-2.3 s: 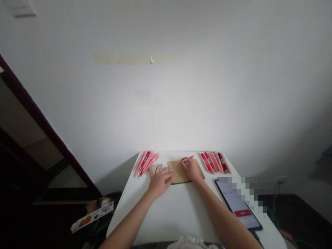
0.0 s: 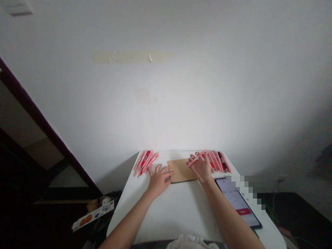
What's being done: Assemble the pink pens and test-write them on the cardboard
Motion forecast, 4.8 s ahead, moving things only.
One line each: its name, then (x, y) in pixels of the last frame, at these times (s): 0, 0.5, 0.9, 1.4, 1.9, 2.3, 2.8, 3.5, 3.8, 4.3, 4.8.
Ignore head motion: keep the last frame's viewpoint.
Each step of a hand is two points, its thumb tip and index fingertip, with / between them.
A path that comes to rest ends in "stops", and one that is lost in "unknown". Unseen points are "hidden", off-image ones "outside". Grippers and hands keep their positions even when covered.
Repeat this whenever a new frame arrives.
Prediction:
pink pen: (193, 161) (194, 163) (194, 162) (198, 157) (227, 162) stops
brown folded cardboard: (185, 171) (185, 171) (185, 171) (185, 171) (185, 171) (185, 171) (185, 171) (184, 161) (184, 158) stops
left hand: (172, 178)/(175, 173) (172, 178)/(175, 172) (172, 178)/(175, 172) (172, 178)/(175, 172) (172, 178)/(175, 173) (172, 178)/(175, 172) (172, 178)/(175, 172) (170, 176)/(170, 168) (170, 175)/(170, 167) (168, 174)/(168, 167) (159, 168)/(160, 165)
right hand: (205, 152)/(195, 156) (209, 153)/(200, 163) (206, 152)/(197, 160) (196, 155)/(194, 156) (213, 157)/(214, 157) (214, 156)/(214, 157) (205, 157)/(204, 154) unknown

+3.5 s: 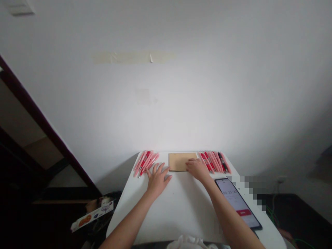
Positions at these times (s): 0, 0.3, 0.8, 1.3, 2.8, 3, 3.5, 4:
pink pen: hidden hidden hidden hidden (161, 163) (160, 163) (165, 164) (177, 172)
left hand: (170, 176)/(171, 168) (170, 176)/(170, 167) (168, 175)/(168, 167) (159, 169)/(160, 165) (157, 169)/(158, 167) (157, 169)/(157, 168) (162, 168)/(162, 168) (171, 173)/(171, 173)

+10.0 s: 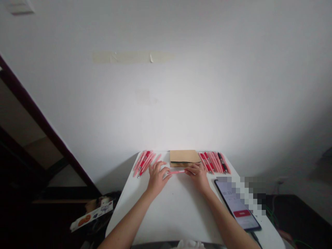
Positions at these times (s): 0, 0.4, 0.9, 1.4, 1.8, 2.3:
pink pen: (178, 172) (178, 173) (177, 172) (178, 171) (186, 168) (187, 167)
pink pen grip with refill: hidden hidden hidden hidden (171, 169) (163, 163)
left hand: (170, 174)/(170, 171) (169, 173)/(169, 174) (170, 174)/(170, 175) (167, 172)/(168, 175) (164, 170)/(164, 172) (158, 167)/(159, 169)

